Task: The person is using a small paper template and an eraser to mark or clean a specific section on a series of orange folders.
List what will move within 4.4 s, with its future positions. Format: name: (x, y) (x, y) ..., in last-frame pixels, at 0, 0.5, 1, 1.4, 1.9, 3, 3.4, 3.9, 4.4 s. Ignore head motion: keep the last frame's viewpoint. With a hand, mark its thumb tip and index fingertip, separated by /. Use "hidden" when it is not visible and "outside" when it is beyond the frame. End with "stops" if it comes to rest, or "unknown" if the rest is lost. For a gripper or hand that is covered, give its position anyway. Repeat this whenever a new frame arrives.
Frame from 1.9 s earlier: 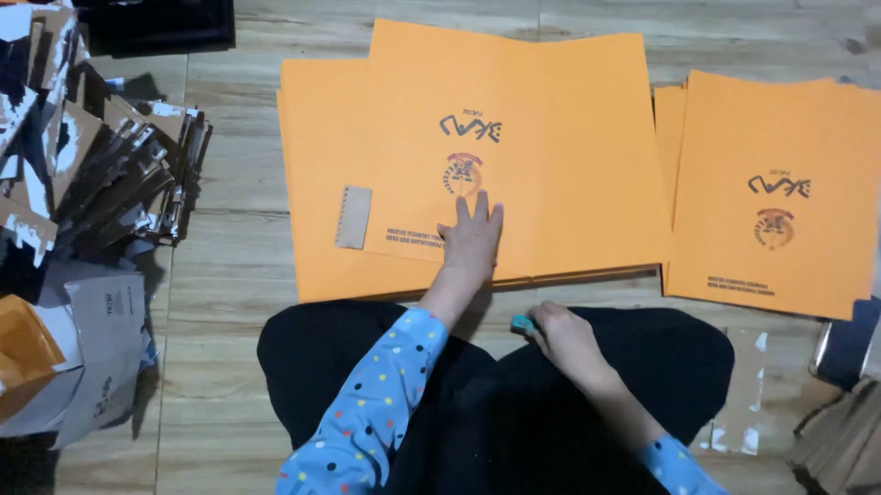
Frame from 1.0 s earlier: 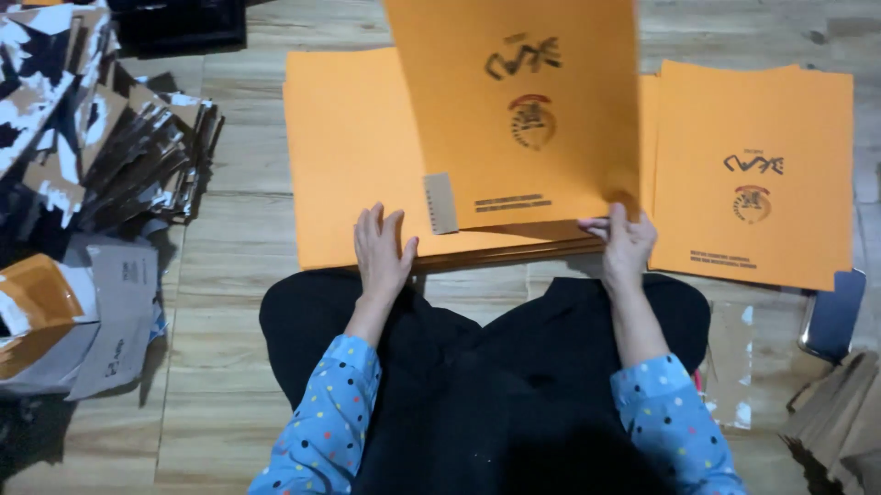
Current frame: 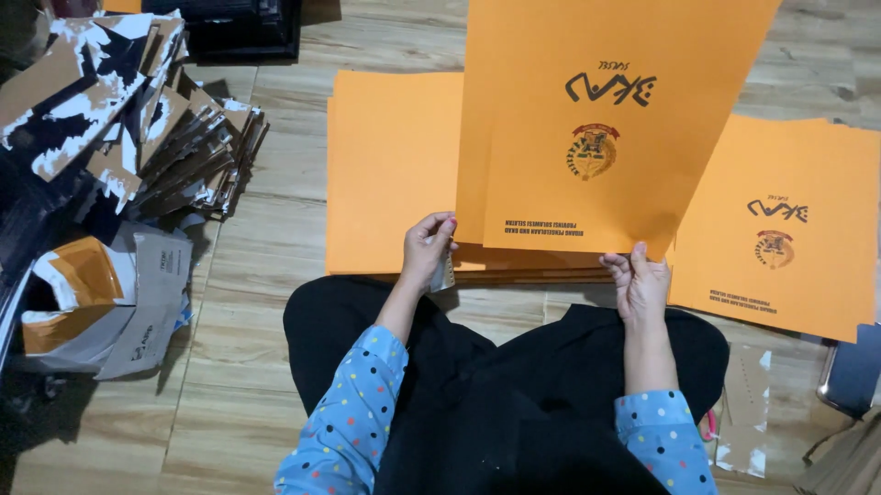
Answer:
orange printed folder: (597, 115) (615, 106) (790, 201) (770, 216) stops
orange printed folder: (420, 170) (420, 170) (420, 170) (420, 170) (420, 170) (493, 153) (491, 150) (498, 154) (500, 155)
small brown paper template: (443, 272) (402, 256) (329, 259) (327, 261) (328, 261) (329, 291) stops
left hand: (454, 220)/(455, 215) (376, 207)/(395, 206) (309, 207)/(317, 206) (323, 210)/(325, 207) (327, 207)/(328, 206) (337, 225)/(334, 223) stops
right hand: (640, 243)/(637, 239) (652, 240)/(648, 240) (875, 312)/outside (826, 332)/(823, 317) (840, 279)/(849, 266) (615, 228)/(672, 225) (622, 226)/(672, 223) (664, 226)/(680, 215) (658, 215)/(668, 222)

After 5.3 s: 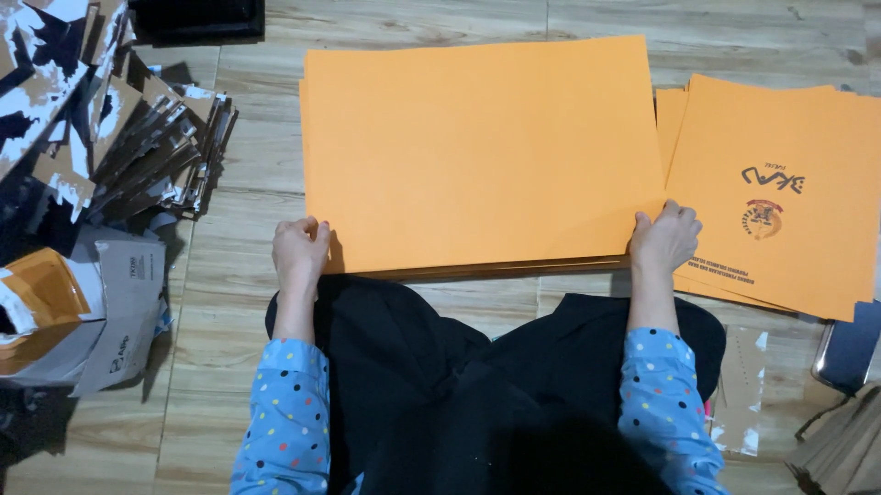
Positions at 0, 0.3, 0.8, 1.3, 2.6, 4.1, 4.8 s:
orange printed folder: (485, 154) (484, 154) (484, 153) (484, 153) (526, 162) (554, 133) (529, 140)
small brown paper template: hidden hidden hidden hidden (387, 263) (442, 243) (402, 245)
left hand: (323, 226)/(314, 226) (323, 227)/(313, 227) (325, 227)/(315, 227) (326, 226)/(316, 231) (388, 195)/(384, 183) (436, 280)/(433, 224) (403, 279)/(402, 208)
right hand: (640, 215)/(669, 207) (640, 214)/(668, 206) (644, 207)/(670, 195) (645, 207)/(670, 197) (676, 218)/(678, 203) (556, 227)/(528, 203) (517, 236)/(494, 224)

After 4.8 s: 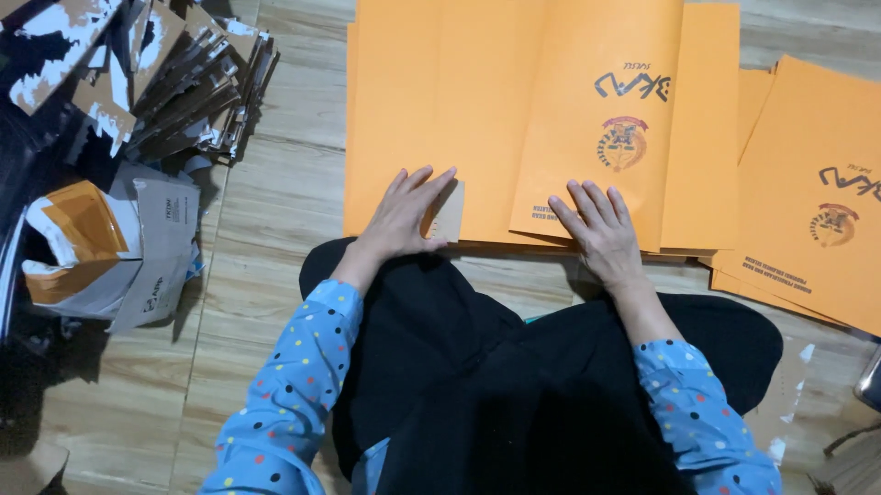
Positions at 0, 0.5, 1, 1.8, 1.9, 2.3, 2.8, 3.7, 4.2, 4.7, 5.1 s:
orange printed folder: (600, 110) (593, 110) (564, 111) (536, 113) (542, 112) (545, 113) (536, 115) stops
left hand: (444, 248)/(452, 172) (442, 243)/(447, 168) (442, 243)/(442, 164) (442, 243)/(438, 179) (441, 242)/(438, 183) (445, 241)/(438, 188) (445, 242)/(436, 180) (442, 242)/(435, 182) (436, 225)/(435, 183) (437, 224)/(436, 173) (438, 226)/(437, 174)
right hand: (573, 215)/(550, 199) (568, 219)/(545, 198) (534, 216)/(511, 201) (503, 230)/(486, 205) (508, 229)/(490, 201) (512, 230)/(492, 204) (501, 235)/(482, 211) stops

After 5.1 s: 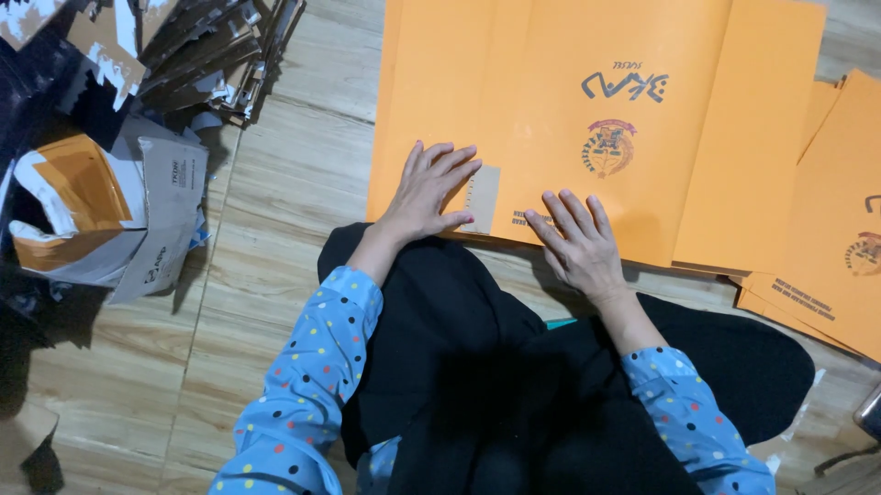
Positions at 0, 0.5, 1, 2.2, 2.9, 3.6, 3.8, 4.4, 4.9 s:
left hand: (473, 221)/(478, 164) (473, 222)/(477, 164) (472, 222)/(477, 165) (472, 221)/(487, 179) (474, 212)/(488, 205) (489, 209)/(489, 206) (503, 235)/(492, 212) (502, 242)/(493, 211) (504, 245)/(494, 210)

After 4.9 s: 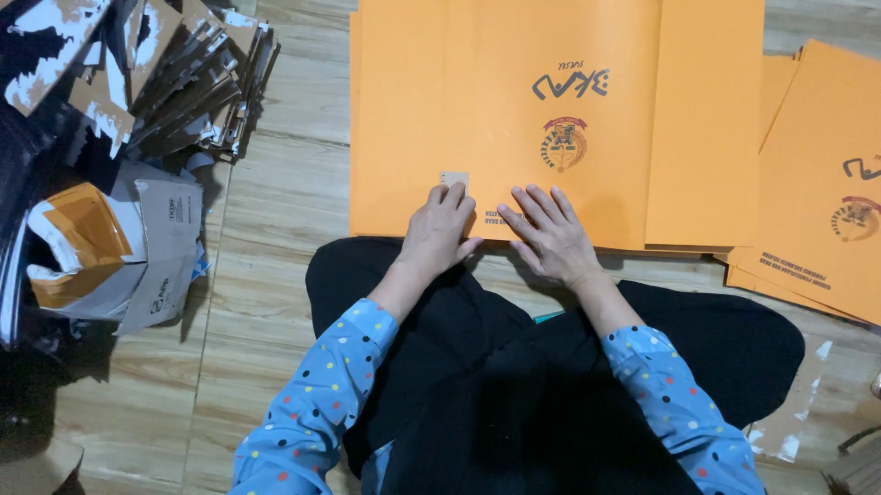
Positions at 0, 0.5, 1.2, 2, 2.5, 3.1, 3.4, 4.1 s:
left hand: (478, 244)/(465, 212) (479, 243)/(465, 212) (480, 242)/(466, 211) (480, 242)/(467, 208) (470, 229)/(470, 199) (468, 217)/(469, 200) (472, 218)/(468, 201) (467, 229)/(463, 204)
right hand: (507, 242)/(498, 206) (508, 242)/(499, 207) (511, 243)/(499, 205) (510, 243)/(498, 207) (508, 245)/(497, 207) (505, 245)/(493, 208) (503, 245)/(492, 209) (479, 210)/(473, 188)

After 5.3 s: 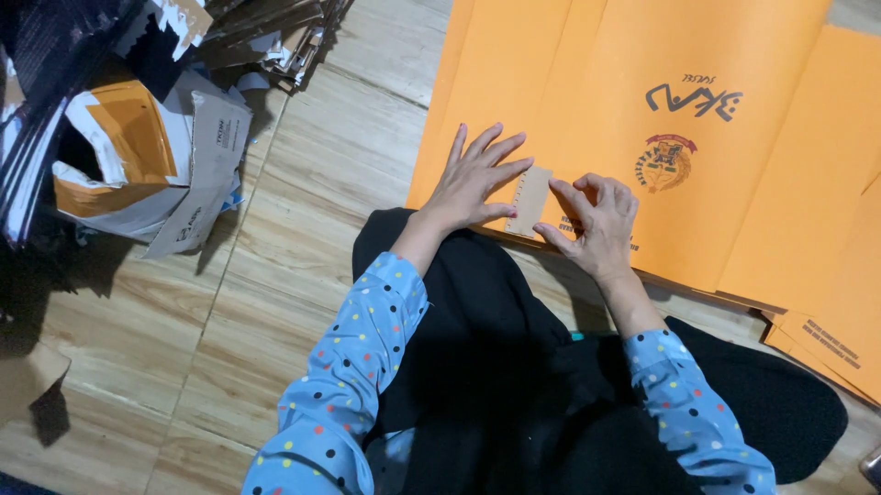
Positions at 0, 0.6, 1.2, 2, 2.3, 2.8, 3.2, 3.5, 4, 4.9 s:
small brown paper template: (529, 201) (529, 201) (528, 188) (527, 185) (528, 186) (532, 183) (525, 199) stops
left hand: (517, 216)/(533, 164) (515, 216)/(537, 190) (545, 229)/(540, 199) (539, 226)/(539, 203) (541, 228)/(539, 202) (539, 223)/(545, 202) (639, 223)/(642, 220) (633, 224)/(644, 209) (638, 226)/(651, 210) (632, 223)/(644, 206)
right hand: (536, 227)/(553, 182) (538, 226)/(553, 183) (562, 208)/(559, 179) (664, 218)/(725, 184) (663, 220)/(718, 188) (666, 221)/(724, 189) (674, 221)/(726, 192) (690, 191)/(740, 159) (722, 98)/(774, 60) (687, 238)/(744, 207)

